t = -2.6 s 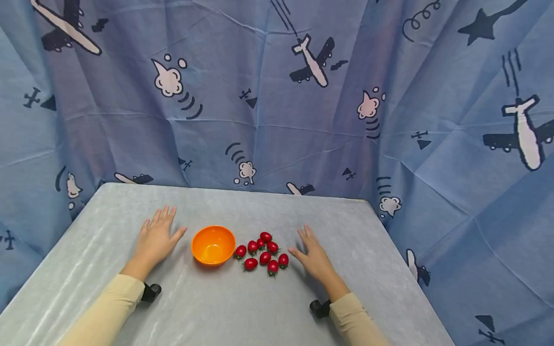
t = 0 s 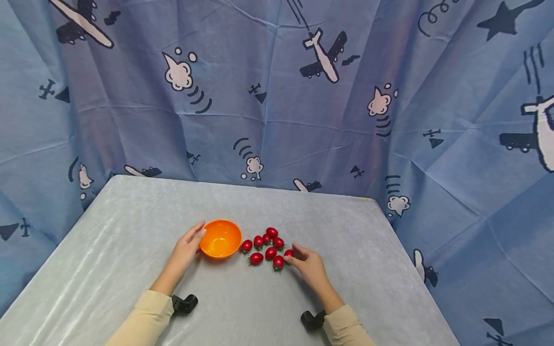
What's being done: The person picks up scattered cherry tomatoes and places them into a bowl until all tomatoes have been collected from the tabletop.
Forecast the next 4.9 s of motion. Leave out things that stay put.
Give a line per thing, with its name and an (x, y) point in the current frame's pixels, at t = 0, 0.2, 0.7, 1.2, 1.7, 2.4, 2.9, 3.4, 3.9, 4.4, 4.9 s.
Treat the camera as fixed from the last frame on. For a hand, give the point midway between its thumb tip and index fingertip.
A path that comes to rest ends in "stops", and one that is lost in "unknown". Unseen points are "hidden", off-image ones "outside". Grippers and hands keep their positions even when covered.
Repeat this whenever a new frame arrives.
red cherry tomato: (289, 255) (289, 255) (289, 255) (290, 254) (290, 251) (280, 241) (270, 236) (258, 230) (247, 230) (236, 230) (226, 230)
right hand: (297, 249) (297, 250) (296, 251) (296, 251) (298, 248) (289, 238) (280, 233) (265, 227) (254, 228) (244, 228) (234, 228)

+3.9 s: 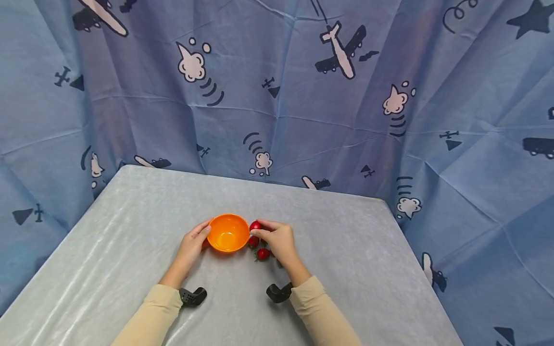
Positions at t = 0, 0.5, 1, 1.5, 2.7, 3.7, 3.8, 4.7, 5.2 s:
red cherry tomato: (255, 227) (245, 226) (235, 226) (229, 226) (221, 229) (218, 236) stops
right hand: (263, 224) (252, 224) (242, 224) (236, 223) (228, 227) (226, 234) stops

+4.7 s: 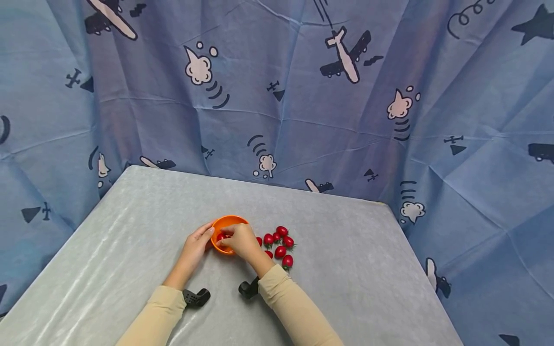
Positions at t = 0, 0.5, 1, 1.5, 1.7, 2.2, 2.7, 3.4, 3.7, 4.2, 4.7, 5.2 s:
right hand: (228, 237) (230, 234) (246, 229) (272, 231) (281, 234) (297, 244) (300, 251) (298, 257) (296, 257) (295, 258) (295, 258) (298, 253)

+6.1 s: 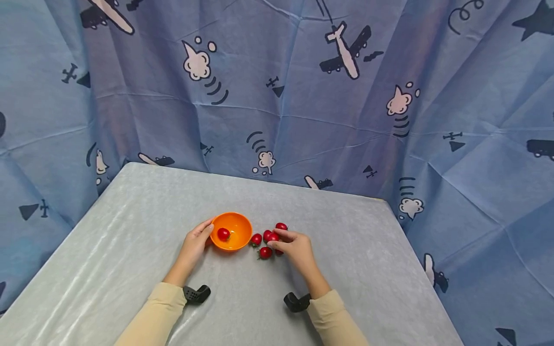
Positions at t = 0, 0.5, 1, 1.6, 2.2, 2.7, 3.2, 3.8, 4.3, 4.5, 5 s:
red cherry tomato: (273, 238) (261, 232) (254, 228) (247, 226) (240, 226) (234, 224) (229, 223) (225, 224) stops
right hand: (280, 236) (268, 229) (261, 225) (253, 223) (247, 222) (241, 220) (236, 220) (232, 221) stops

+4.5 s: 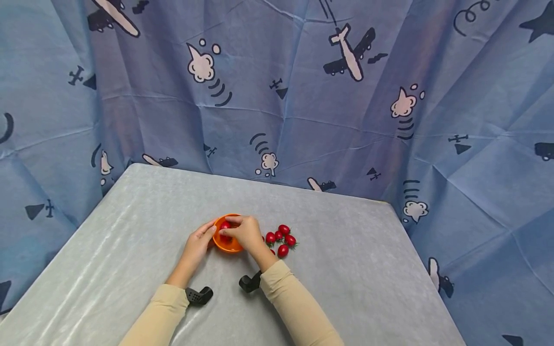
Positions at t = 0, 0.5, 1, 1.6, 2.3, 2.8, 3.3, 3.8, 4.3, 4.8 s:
red cherry tomato: (225, 227) (225, 228) (231, 232) (239, 236) stops
right hand: (231, 224) (231, 225) (234, 225) (257, 225) (282, 229) (298, 230) (304, 233) (305, 233) (302, 235) (300, 237)

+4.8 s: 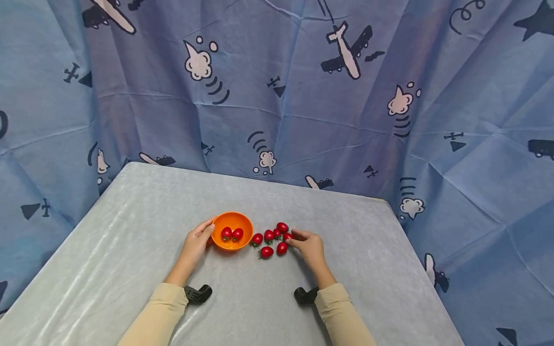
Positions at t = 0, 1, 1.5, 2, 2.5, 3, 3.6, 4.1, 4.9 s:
red cherry tomato: (287, 236) (291, 232) (285, 227) (275, 223) (264, 220) (252, 218) (239, 219) (231, 220) (224, 223)
right hand: (298, 234) (300, 231) (295, 226) (284, 222) (273, 218) (261, 217) (248, 218) (240, 218) (233, 221)

